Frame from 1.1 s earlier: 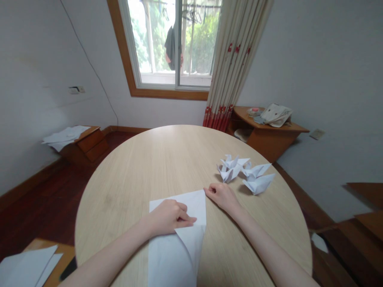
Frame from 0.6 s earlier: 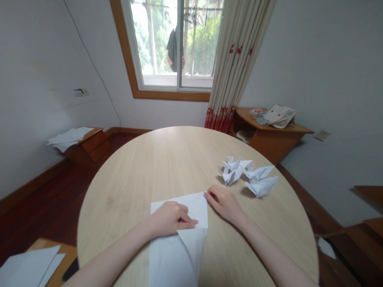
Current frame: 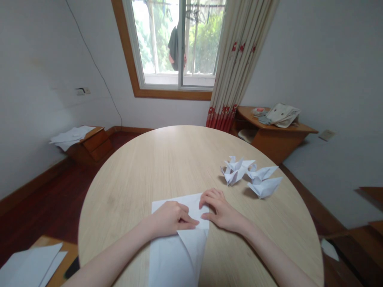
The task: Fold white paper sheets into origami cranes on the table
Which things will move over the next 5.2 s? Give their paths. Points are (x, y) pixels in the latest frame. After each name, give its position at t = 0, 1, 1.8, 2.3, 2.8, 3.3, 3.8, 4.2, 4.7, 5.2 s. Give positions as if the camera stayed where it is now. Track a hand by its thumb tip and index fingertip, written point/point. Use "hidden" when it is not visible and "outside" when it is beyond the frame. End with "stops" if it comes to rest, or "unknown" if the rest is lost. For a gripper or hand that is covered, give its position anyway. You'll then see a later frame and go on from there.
white square paper sheet: (180, 240) (179, 236) (181, 230) (179, 226) (178, 224) (178, 210) (178, 205) (177, 191) (178, 189) (182, 191)
left hand: (195, 227)/(198, 225) (193, 217)/(190, 219) (197, 237)/(187, 210) (204, 238)/(190, 208) (203, 235)/(189, 206) (194, 226)/(184, 196) (187, 212)/(182, 186) (176, 198)/(177, 181) (167, 193)/(175, 181) (175, 193)/(178, 186)
right hand: (201, 215)/(201, 210) (202, 206)/(204, 208) (204, 205)/(202, 210) (203, 211)/(201, 207) (204, 210)/(199, 205) (201, 212)/(192, 196) (198, 215)/(192, 196) (197, 215)/(192, 195) (199, 210)/(191, 198) (204, 213)/(186, 212)

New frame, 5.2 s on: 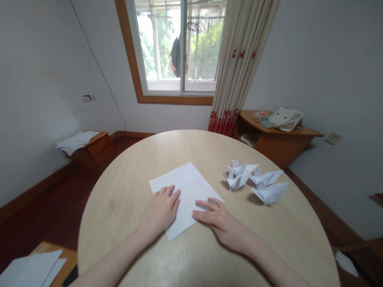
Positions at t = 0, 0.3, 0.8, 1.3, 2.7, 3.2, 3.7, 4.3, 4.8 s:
white square paper sheet: (184, 196) (188, 197) (189, 197) (189, 197) (195, 197) (199, 199) (197, 200) (195, 204) (193, 205)
left hand: (177, 199)/(180, 191) (180, 200)/(183, 191) (181, 201)/(187, 193) (192, 232)/(184, 217) (189, 224)/(183, 220) (189, 219)/(180, 226) (190, 221)/(182, 226) (190, 229)/(184, 228) (193, 231)/(193, 201)
right hand: (207, 220)/(188, 218) (203, 224)/(186, 225) (204, 243)/(191, 210) (202, 241)/(194, 209) (210, 205)/(216, 216) (215, 198)/(216, 196) (206, 205)/(200, 199) (202, 209)/(201, 209) (201, 209)/(193, 198)

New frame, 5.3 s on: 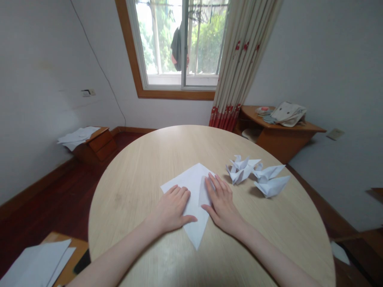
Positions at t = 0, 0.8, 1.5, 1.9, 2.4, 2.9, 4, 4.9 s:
left hand: (199, 220)/(190, 200) (197, 223)/(201, 211) (197, 223)/(200, 209) (197, 222)/(200, 206) (196, 218)/(200, 206) (196, 215)/(200, 206) (196, 213)/(200, 207) (196, 212)/(197, 208)
right hand: (205, 201)/(206, 178) (205, 199)/(208, 177) (208, 197)/(207, 188) (207, 198)/(214, 200) (208, 201)/(213, 205) (208, 212)/(213, 220) (215, 243)/(219, 253) (207, 229)/(219, 237)

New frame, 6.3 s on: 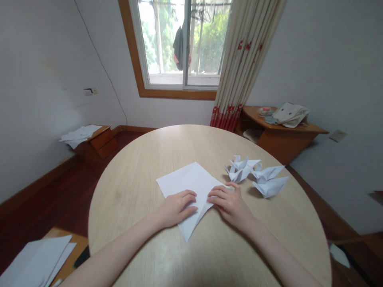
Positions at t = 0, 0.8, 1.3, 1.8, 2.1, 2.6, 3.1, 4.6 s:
white square paper sheet: (192, 195) (191, 192) (191, 186) (190, 185) (188, 188) (181, 201) (175, 219) (175, 235)
left hand: (196, 209)/(197, 205) (199, 218)/(200, 210) (199, 219)/(198, 208) (188, 193)/(180, 204) (186, 190)/(183, 194) (187, 202)/(191, 199) (188, 191)/(199, 220) (194, 232)/(199, 227)
right hand: (217, 199)/(207, 204) (210, 206)/(204, 208) (209, 200)/(209, 205) (210, 195)/(213, 201) (211, 195)/(214, 201) (207, 197)/(210, 202) (202, 208)/(206, 210) (200, 215)/(204, 218)

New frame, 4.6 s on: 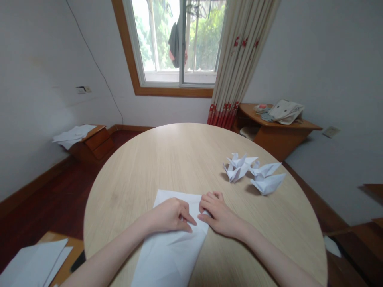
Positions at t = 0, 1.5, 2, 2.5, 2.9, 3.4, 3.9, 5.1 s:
left hand: (193, 232)/(198, 226) (195, 220)/(183, 232) (195, 220)/(180, 231) (195, 221)/(179, 231) (197, 222)/(180, 233) stops
right hand: (199, 214)/(203, 217) (203, 214)/(209, 221) (209, 231)/(216, 240) (212, 220)/(218, 230) (211, 208)/(218, 217) (212, 198)/(218, 208) (213, 194)/(220, 204) (203, 205)/(200, 210)

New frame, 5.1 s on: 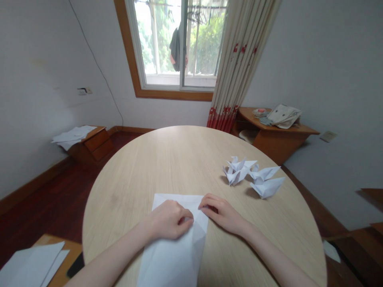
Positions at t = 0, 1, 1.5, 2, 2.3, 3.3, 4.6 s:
white square paper sheet: (175, 238) (183, 232) (188, 215) (191, 210) (193, 208) (189, 195) (194, 194)
right hand: (203, 207)/(200, 213) (208, 218)/(204, 218) (210, 200)/(202, 196) (211, 198)/(199, 199) (212, 201)/(198, 204) (215, 192)/(210, 199) (204, 197)/(203, 178)

